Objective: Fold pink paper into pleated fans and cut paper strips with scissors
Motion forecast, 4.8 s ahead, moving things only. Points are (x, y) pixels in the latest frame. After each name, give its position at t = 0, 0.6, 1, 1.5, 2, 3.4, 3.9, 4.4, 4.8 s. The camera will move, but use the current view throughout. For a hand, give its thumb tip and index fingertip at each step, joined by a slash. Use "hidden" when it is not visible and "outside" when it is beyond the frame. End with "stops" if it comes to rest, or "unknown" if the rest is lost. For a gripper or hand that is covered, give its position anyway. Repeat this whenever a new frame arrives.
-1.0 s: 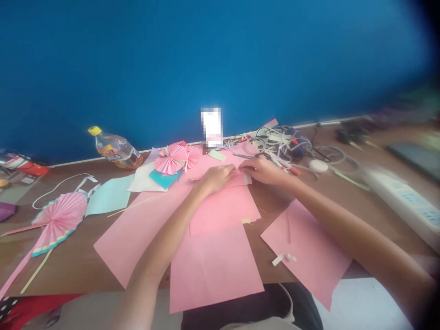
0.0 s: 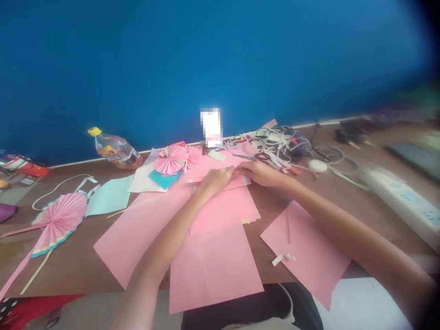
left hand: (237, 176)/(232, 173) (238, 175)/(231, 173) (238, 175)/(231, 173) (238, 173)/(232, 177) (239, 173)/(232, 179) (239, 180)/(236, 183) (236, 179)/(233, 183) stops
right hand: (241, 171)/(236, 173) (241, 173)/(235, 174) (240, 173)/(237, 173) (243, 170)/(241, 174) (246, 169)/(244, 172) (244, 174)/(244, 178) (249, 173)/(248, 178) (248, 172)/(247, 177) (252, 171)/(249, 177)

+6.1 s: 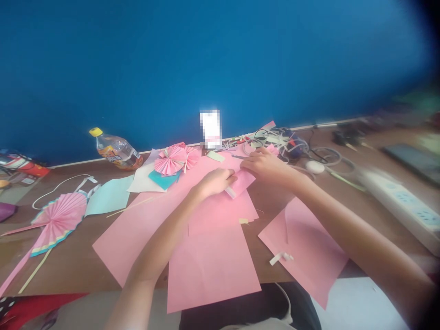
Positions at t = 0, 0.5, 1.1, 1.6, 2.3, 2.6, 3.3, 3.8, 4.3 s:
pleated pink paper: (243, 179) (245, 178) (243, 176) (234, 168) (231, 168) (232, 168) (232, 171) stops
left hand: (237, 177)/(230, 185) (235, 180)/(227, 186) (229, 176)/(221, 181) (223, 166)/(226, 166) (214, 171)/(218, 173) (223, 173)/(224, 173) (220, 171)/(212, 179) (216, 172)/(219, 174) (221, 174)/(222, 175)
right hand: (252, 168)/(245, 171) (256, 167)/(249, 174) (262, 166)/(252, 172) (254, 165)/(245, 166) (254, 172)/(251, 175) (261, 171)/(252, 174) (253, 170)/(253, 176) (248, 171)/(241, 173) (246, 174)/(242, 176)

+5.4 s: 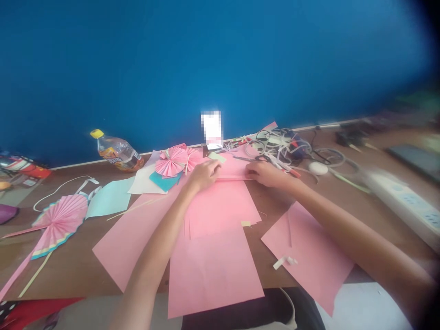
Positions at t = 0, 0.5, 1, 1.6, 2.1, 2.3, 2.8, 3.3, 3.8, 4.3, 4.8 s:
right hand: (249, 175)/(250, 178) (248, 175)/(250, 177) (248, 175)/(250, 178) (249, 173)/(246, 176) (251, 176)/(240, 183) (244, 180)/(239, 180) (245, 172)/(241, 174) (246, 165)/(246, 167) (249, 165)/(242, 165) (248, 167)/(245, 170) (248, 168)/(246, 173)

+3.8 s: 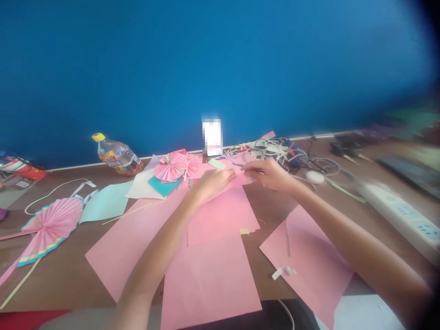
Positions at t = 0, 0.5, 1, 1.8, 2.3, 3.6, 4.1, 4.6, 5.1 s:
pleated pink paper: (236, 181) (235, 184) (235, 186) (236, 186) (237, 185) (241, 183) (242, 187) (237, 188) (232, 188)
left hand: (235, 176)/(229, 181) (235, 181)/(231, 184) (235, 185)/(229, 188) (230, 185)/(231, 189) (236, 185)/(229, 190) (235, 185)/(229, 191) (233, 188)/(230, 194) (207, 193)/(217, 189) (199, 190)/(212, 184)
right hand: (248, 172)/(241, 172) (248, 175)/(244, 177) (248, 175)/(245, 180) (249, 177)/(252, 184) (251, 177)/(255, 184) (253, 175)/(254, 180) (250, 178)/(251, 184) (256, 176)/(251, 180) (251, 188)/(246, 181)

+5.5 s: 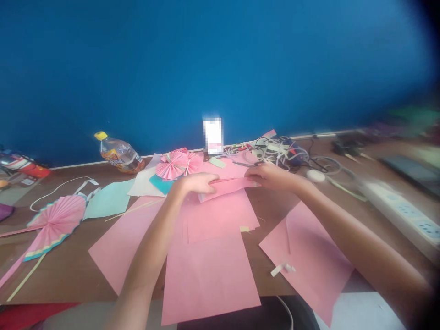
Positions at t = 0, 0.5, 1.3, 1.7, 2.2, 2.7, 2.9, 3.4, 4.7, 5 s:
pleated pink paper: (230, 186) (230, 181) (230, 178) stops
right hand: (252, 177)/(249, 182) (249, 175)/(243, 177) (254, 170)/(250, 173) (254, 169)/(250, 172) (251, 170)/(247, 172) (249, 175)/(247, 179) (255, 175)/(246, 181) (254, 175)/(249, 178) stops

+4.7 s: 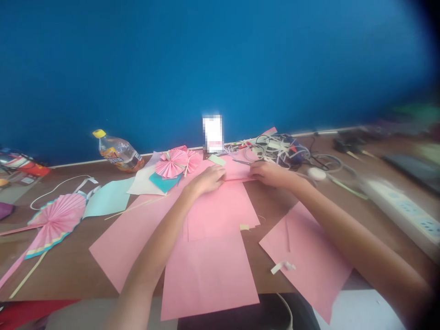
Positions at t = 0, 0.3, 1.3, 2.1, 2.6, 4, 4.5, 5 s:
pleated pink paper: (234, 174) (233, 174) (238, 176) (240, 176) (240, 176) (235, 184) (235, 183) (239, 182)
left hand: (220, 180)/(223, 182) (216, 177)/(219, 180) (230, 180)/(232, 180) (243, 178)/(238, 180) (242, 175)/(238, 179) (232, 186)/(228, 194) (233, 191)/(228, 196) (233, 186)/(237, 187)
right hand: (256, 175)/(252, 181) (254, 174)/(251, 178) (255, 175)/(253, 177) (247, 174)/(244, 178) (248, 173)/(247, 178) (254, 171)/(253, 178) (253, 170)/(252, 176) (251, 179)/(248, 184)

